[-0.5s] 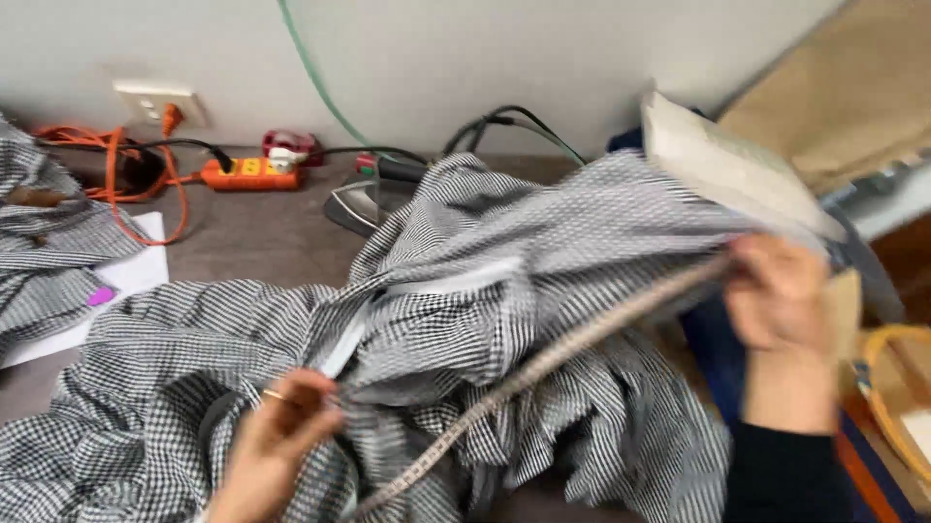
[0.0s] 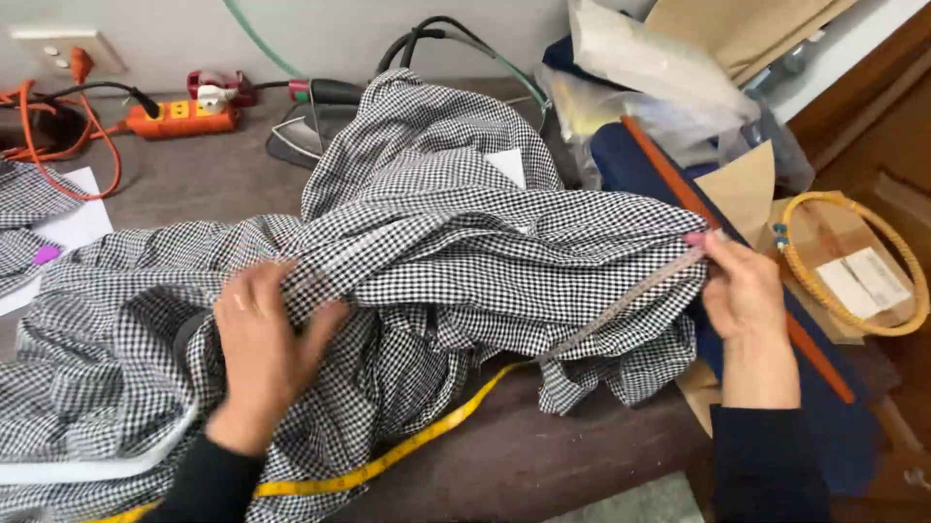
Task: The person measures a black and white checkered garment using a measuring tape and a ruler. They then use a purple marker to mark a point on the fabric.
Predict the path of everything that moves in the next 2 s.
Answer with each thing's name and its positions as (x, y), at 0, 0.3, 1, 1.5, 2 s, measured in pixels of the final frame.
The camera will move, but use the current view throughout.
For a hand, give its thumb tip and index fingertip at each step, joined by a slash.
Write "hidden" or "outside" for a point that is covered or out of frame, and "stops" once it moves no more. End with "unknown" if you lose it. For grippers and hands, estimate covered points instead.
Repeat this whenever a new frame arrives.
black and white checkered garment: (386, 291) (375, 303) (373, 299) (412, 285) (429, 282)
yellow measuring tape: (473, 404) (471, 409) (504, 427) (567, 431) (544, 430)
left hand: (338, 304)/(291, 263) (253, 330)/(250, 317) (543, 321)/(551, 296) (616, 309)/(616, 300) (639, 316)/(639, 301)
right hand: (711, 236)/(702, 235) (722, 245)/(706, 245) (642, 308)/(629, 318) (689, 332)/(680, 327) (652, 348)/(654, 346)

